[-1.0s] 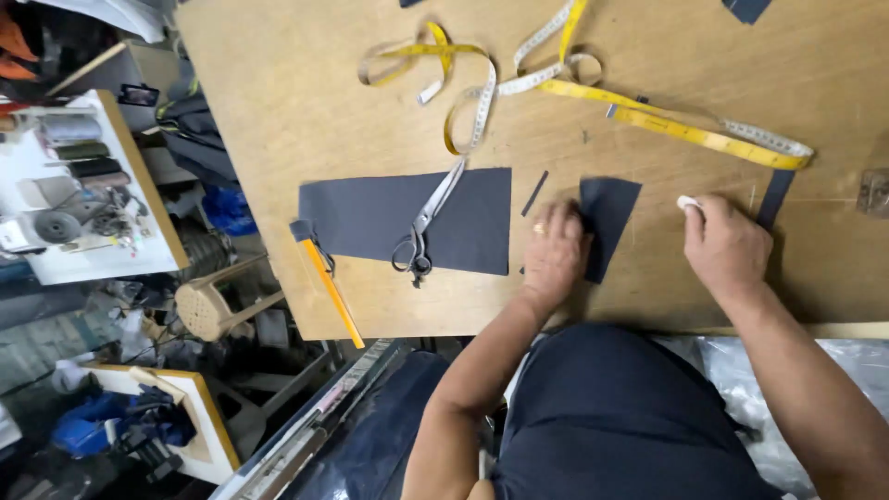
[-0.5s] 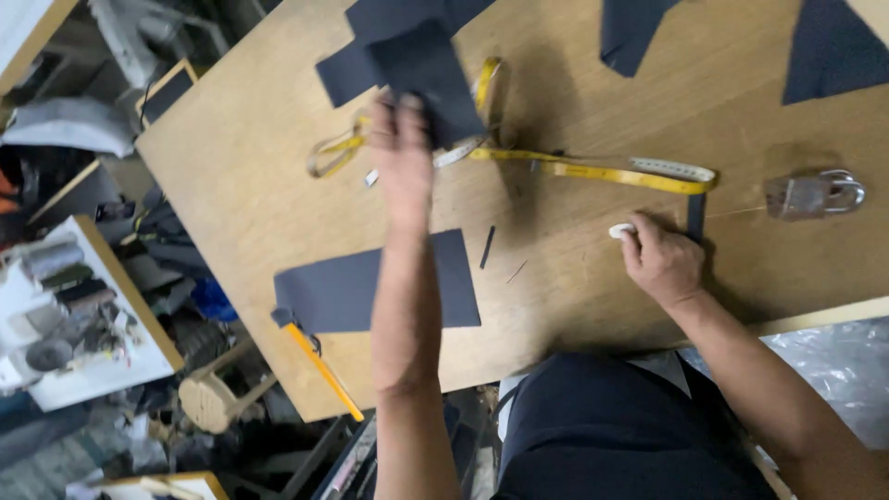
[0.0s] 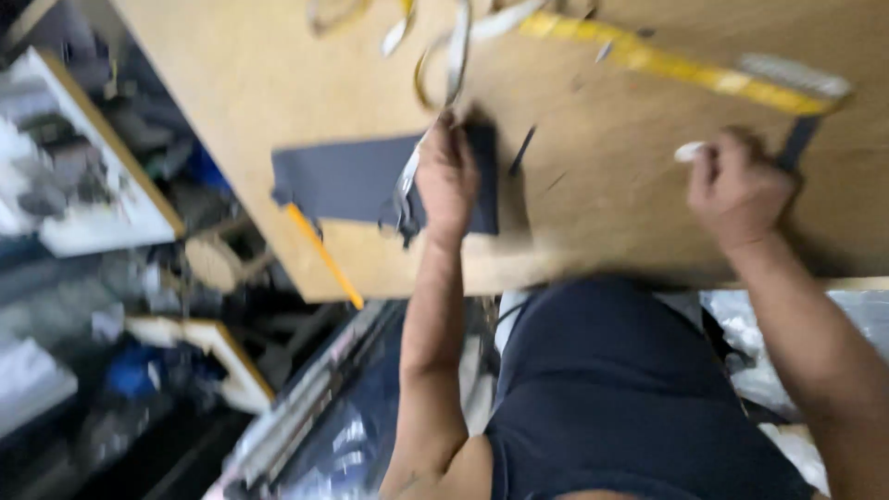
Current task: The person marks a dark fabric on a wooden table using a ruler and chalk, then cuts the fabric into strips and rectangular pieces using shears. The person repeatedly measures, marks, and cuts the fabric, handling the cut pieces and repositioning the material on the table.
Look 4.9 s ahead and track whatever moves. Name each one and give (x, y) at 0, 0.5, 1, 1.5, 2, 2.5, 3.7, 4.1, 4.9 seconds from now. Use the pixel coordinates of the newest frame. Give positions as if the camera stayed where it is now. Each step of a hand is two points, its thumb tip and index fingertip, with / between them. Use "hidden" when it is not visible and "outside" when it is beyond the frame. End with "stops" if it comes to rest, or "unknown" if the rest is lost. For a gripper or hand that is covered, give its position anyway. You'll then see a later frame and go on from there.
large metal shears: (404, 187) (404, 187) (406, 184) (338, 152) (320, 166) (304, 179) (372, 252) (360, 274) (368, 257)
long dark fabric panel: (382, 181) (393, 181) (401, 181) (426, 183) (438, 200) hidden hidden (449, 188) (449, 188)
thin dark fabric scrap: (522, 150) (522, 150) (579, 160) hidden hidden hidden hidden hidden hidden
left hand: (458, 132)/(447, 110) (499, 234)/(476, 213) (415, 202)/(396, 187) (337, 165)/(325, 163) (297, 192)/(290, 179) (294, 194)/(286, 183) (362, 289)/(359, 281) (339, 310)/(335, 300) (344, 289)/(358, 275)
right hand: (704, 148)/(714, 138) (567, 192)/(554, 172) (559, 192)/(568, 158) (471, 231)/(482, 195) (480, 252)/(499, 218) unknown

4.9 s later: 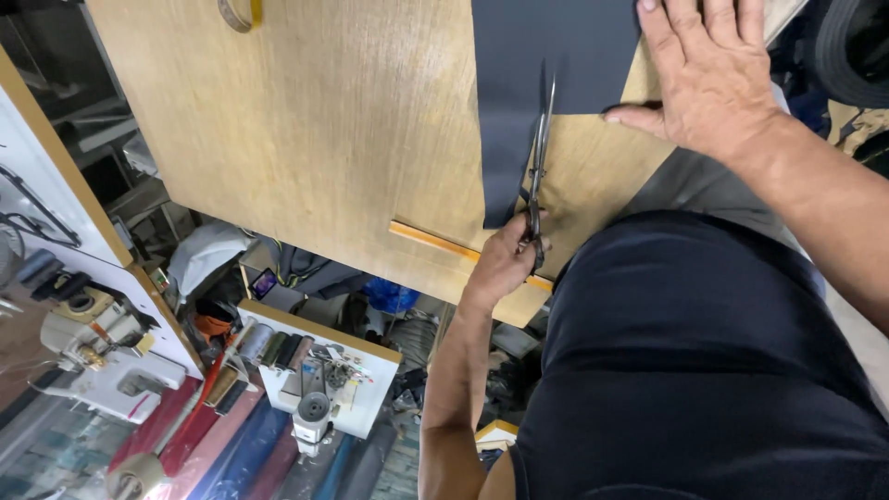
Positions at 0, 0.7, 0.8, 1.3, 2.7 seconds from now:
large metal shears: (538, 174) (535, 170) (536, 170) (535, 145) (545, 53)
left hand: (548, 241)/(550, 215) (532, 242)/(546, 222) (534, 242)/(544, 232) (538, 216)/(547, 200) (543, 143)/(558, 121)
right hand: (612, 120)/outside (602, 116)/outside (601, 108)/outside (597, 108)/outside outside

